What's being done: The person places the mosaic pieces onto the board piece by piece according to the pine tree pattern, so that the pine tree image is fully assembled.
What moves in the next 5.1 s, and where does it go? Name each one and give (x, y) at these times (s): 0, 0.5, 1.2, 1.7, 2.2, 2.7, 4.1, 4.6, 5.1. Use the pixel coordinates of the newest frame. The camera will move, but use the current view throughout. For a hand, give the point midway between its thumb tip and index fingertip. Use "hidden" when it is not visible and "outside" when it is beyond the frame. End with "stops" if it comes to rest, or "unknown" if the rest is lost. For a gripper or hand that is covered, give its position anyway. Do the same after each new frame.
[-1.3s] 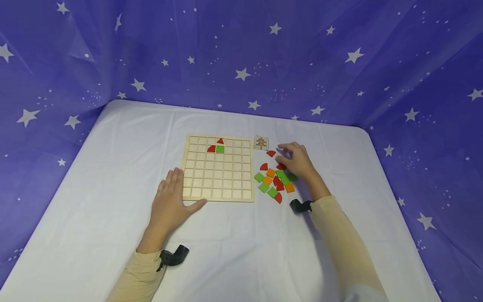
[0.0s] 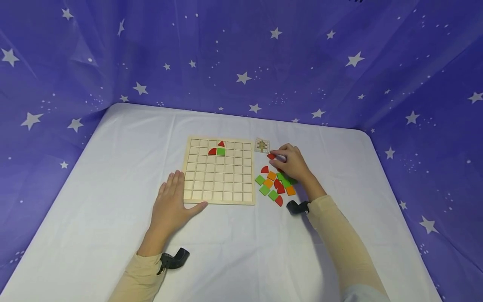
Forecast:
red quarter-circle mosaic piece: (271, 156) (271, 157) (272, 157) (272, 158) (261, 152) (236, 152) (230, 152) stops
right hand: (269, 157) (269, 159) (267, 158) (268, 160) (256, 153) (232, 154) stops

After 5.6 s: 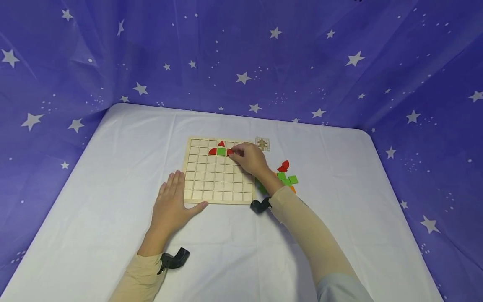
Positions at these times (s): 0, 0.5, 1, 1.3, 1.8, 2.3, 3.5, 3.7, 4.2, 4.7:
right hand: (229, 153) (247, 152) (289, 168) (294, 173) (285, 166) (266, 166) (262, 169) (261, 168) (259, 166) (258, 166)

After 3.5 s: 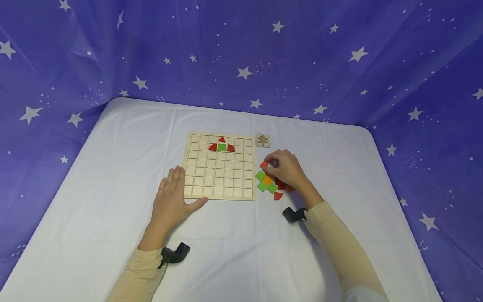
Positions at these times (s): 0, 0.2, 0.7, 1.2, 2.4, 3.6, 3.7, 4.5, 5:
red quarter-circle mosaic piece: (264, 164) (263, 164) (261, 161) (261, 162) (208, 156) (202, 155) stops
right hand: (263, 165) (262, 164) (260, 163) (258, 162) (205, 155) (198, 154) (198, 154) (218, 156) (257, 166)

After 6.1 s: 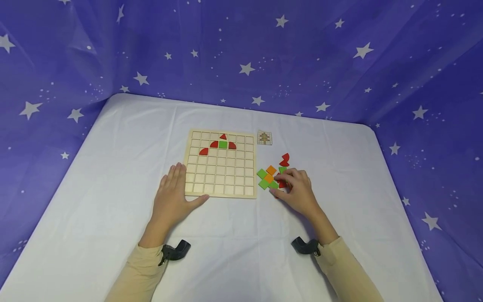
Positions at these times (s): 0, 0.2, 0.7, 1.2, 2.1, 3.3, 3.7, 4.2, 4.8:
green square mosaic piece: (274, 185) (275, 185) (275, 185) (275, 186) (273, 186) (239, 163) (222, 156) (215, 154) (213, 152)
right hand: (272, 186) (272, 186) (273, 187) (273, 188) (269, 188) (235, 164) (216, 157) (209, 154) (208, 153)

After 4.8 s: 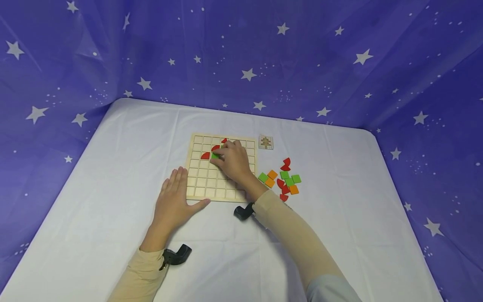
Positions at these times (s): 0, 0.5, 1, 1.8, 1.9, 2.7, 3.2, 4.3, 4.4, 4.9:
right hand: (209, 157) (211, 156) (210, 156) (212, 155) (212, 156) (243, 160) (269, 169) (273, 181) (273, 182) (273, 187)

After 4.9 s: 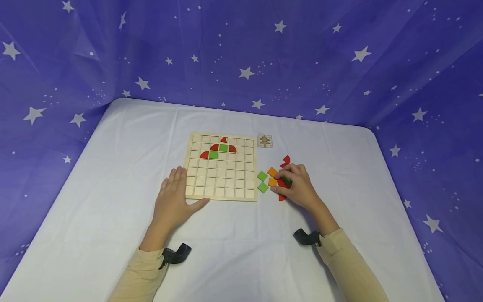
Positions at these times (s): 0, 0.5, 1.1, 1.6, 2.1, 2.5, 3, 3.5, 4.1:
orange square mosaic piece: (272, 182) (272, 183) (272, 183) (272, 182) (271, 182) (262, 172) (236, 165) (225, 158) (223, 156)
right hand: (272, 185) (270, 184) (270, 184) (269, 184) (269, 183) (259, 175) (233, 166) (221, 160) (219, 157)

